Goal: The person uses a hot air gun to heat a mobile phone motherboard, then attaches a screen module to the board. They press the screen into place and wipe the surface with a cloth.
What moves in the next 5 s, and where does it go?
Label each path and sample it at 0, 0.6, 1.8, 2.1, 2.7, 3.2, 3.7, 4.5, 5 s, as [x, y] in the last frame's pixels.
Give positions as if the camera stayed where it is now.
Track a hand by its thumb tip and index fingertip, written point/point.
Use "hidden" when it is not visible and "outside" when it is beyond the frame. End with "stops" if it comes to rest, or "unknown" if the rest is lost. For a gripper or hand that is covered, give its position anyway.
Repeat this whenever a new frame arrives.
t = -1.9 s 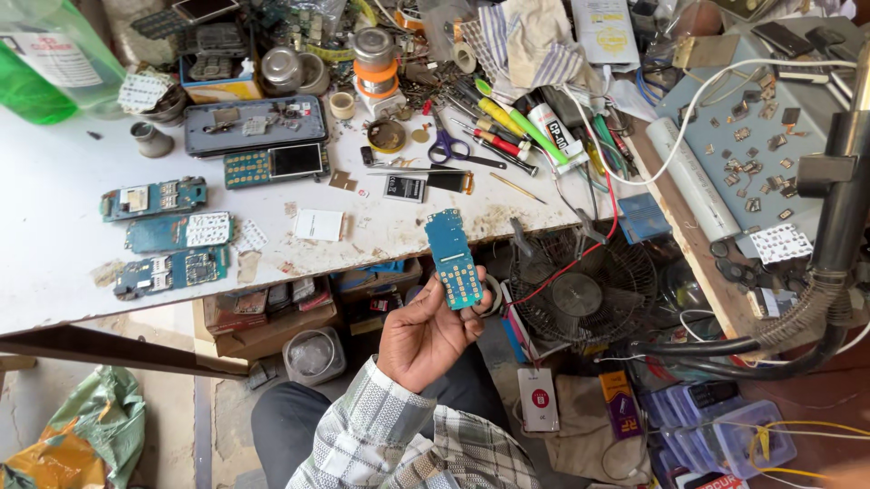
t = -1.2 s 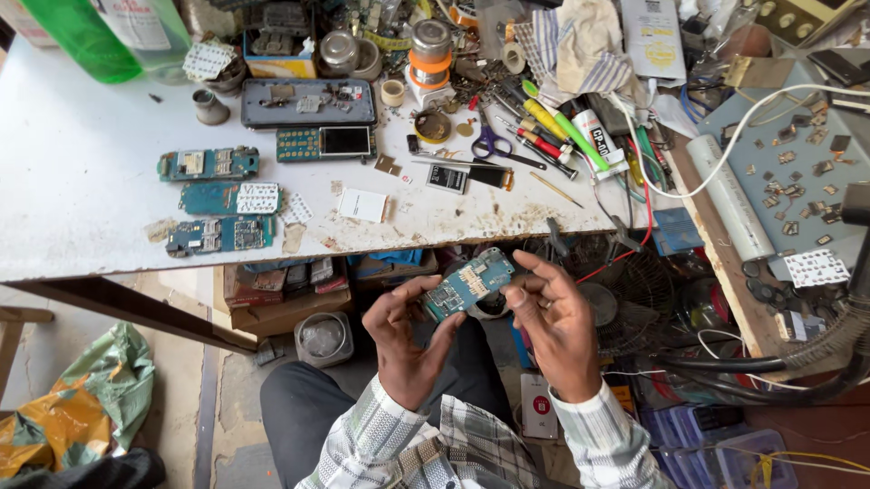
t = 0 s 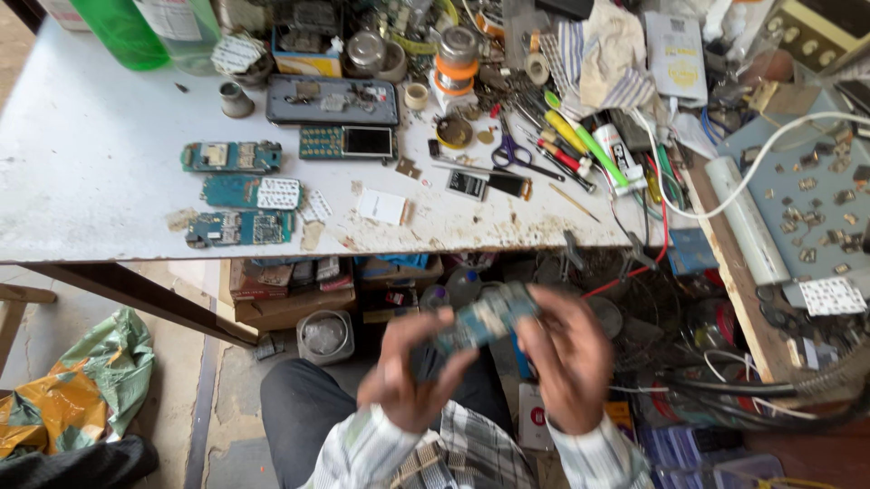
blue phone motherboard: [484, 319] [455, 314] [426, 319] [450, 314] [449, 312] [445, 315] [449, 340] [428, 345] [409, 339]
white-backed screen module: [382, 206] [382, 206] [516, 278] [523, 293] [500, 304] [488, 319] [448, 305] [422, 305] [396, 300]
left hand: [478, 352]/[412, 342] [433, 356]/[398, 318] [404, 328]/[401, 306] [417, 308]/[427, 299] [418, 300]/[431, 292] [415, 298]/[429, 290] [419, 308]/[440, 287] [420, 327]/[400, 270] [394, 322]/[383, 279]
right hand: [529, 327]/[535, 295] [506, 316]/[515, 274] [522, 284]/[529, 248] [536, 301]/[543, 279] [511, 311]/[521, 292] [504, 323]/[505, 304] [457, 305]/[457, 285] [497, 260]/[505, 235] [483, 171]/[488, 158]

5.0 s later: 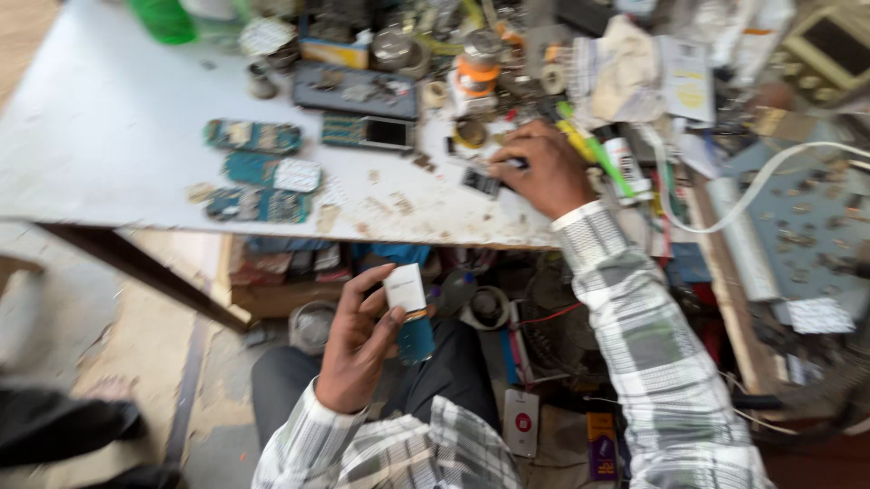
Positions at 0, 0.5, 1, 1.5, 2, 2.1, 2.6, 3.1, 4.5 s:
white-backed screen module: [404, 289] [397, 285] [407, 284] [403, 283] [405, 286] [405, 288] [414, 287] [419, 288] [421, 286]
metal tweezers: [495, 164] [593, 189] [493, 289] [467, 294] [463, 298] [462, 300] [451, 308] [451, 309] [452, 321]
left hand: [400, 311]/[391, 268] [394, 304]/[374, 252] [403, 302]/[394, 263] [401, 303]/[388, 261] [400, 307]/[388, 262] [402, 307]/[391, 262] [400, 302]/[398, 265] [404, 301]/[400, 263] [416, 321]/[385, 246]
right hand: [495, 172]/[500, 160] [597, 168]/[582, 152] [471, 302]/[472, 287] [442, 308]/[450, 291] [438, 309]/[441, 295] [437, 311]/[440, 298] [427, 319]/[429, 307] stops

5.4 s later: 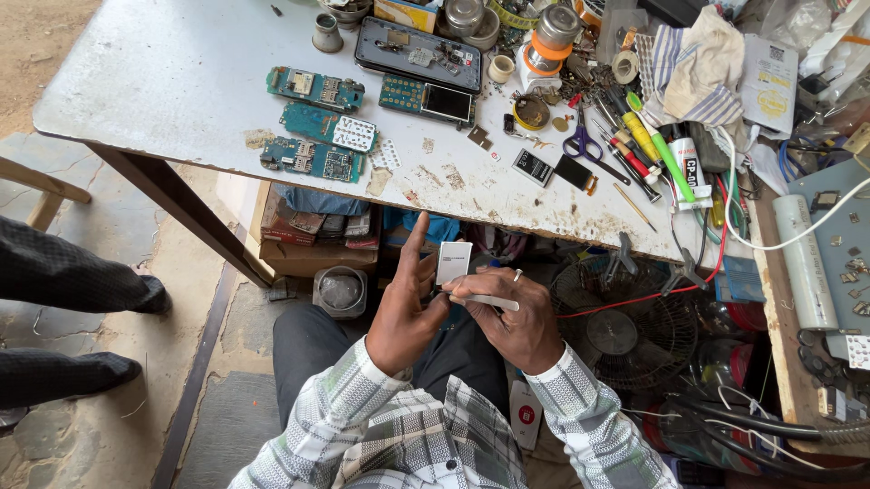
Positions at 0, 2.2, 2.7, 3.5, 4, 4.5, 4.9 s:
blue phone motherboard: [451, 315] hidden hidden [519, 227] stops
white-backed screen module: [454, 262] hidden hidden [524, 180] stops
metal tweezers: [485, 300] [596, 202] stops
yellow soldering iron: hidden outside outside [610, 331] [586, 318] stops
right hand: [458, 297]/[464, 284] outside outside [598, 341]/[631, 344] [574, 324]/[601, 318] stops

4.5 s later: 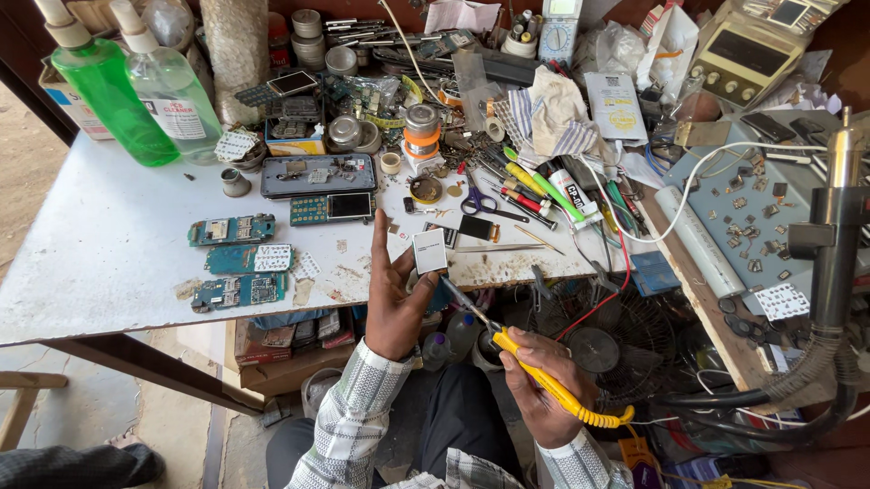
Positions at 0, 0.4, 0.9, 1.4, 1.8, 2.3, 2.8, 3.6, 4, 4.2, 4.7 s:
blue phone motherboard: [439, 291] [440, 292] [439, 292] [439, 291] [435, 281] [431, 281] [432, 281] [432, 281] [431, 280] stops
white-backed screen module: [430, 251] [431, 251] [430, 251] [429, 250] [424, 246] [421, 245] [422, 246] [419, 247] [418, 246] [417, 245] [400, 249]
yellow soldering iron: [517, 352] [517, 352] [518, 350] [520, 348] [564, 351] [517, 337] [514, 339] [505, 342] [500, 345] [499, 345] [562, 308]
left hand: [434, 277]/[378, 212] [433, 279]/[378, 212] [434, 279]/[377, 212] [432, 278]/[376, 212] [429, 274]/[375, 213] [366, 257]/[376, 218] [355, 268]/[373, 221] [352, 271]/[373, 221] [349, 274]/[374, 223] [346, 273]/[374, 223] [337, 262]/[392, 230]
right hand: [509, 360]/[526, 348] [510, 361]/[527, 349] [510, 358]/[528, 348] [515, 357]/[532, 347] [559, 359]/[583, 349] [513, 346]/[531, 336] [508, 346]/[525, 337] [501, 352]/[519, 341] [497, 355]/[514, 342] [499, 355]/[516, 344] [568, 324]/[581, 304]

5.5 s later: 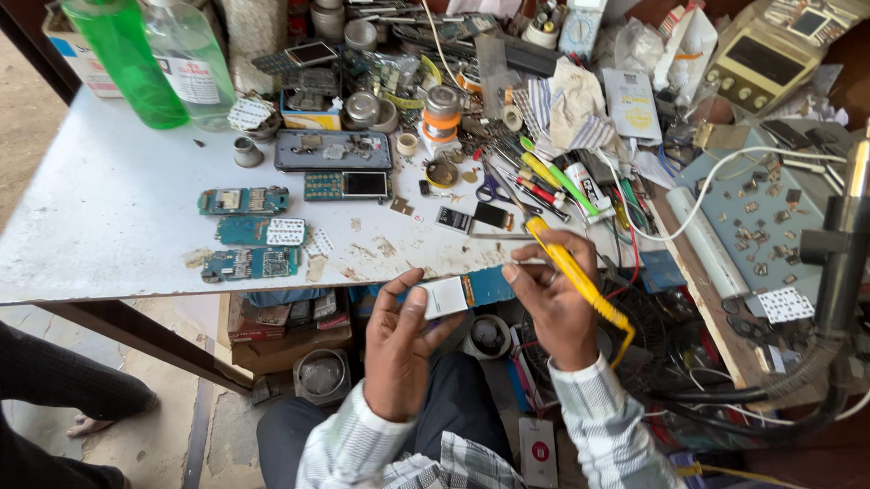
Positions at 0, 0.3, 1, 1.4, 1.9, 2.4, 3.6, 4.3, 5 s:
blue phone motherboard: [481, 288] [481, 297] [439, 265] stops
white-backed screen module: [443, 297] [451, 324] [441, 294] stops
yellow soldering iron: [546, 239] [528, 236] [533, 356] [513, 351] [511, 349] [511, 349] [518, 349] stops
left hand: [414, 296]/[419, 274] [457, 324]/[457, 296] [442, 293]/[432, 286] stops
right hand: [510, 273]/[543, 237] [511, 268]/[531, 234] [533, 362]/[550, 348] [507, 358]/[522, 345] [506, 359]/[518, 344] [507, 360]/[519, 345] [511, 359]/[523, 345] stops

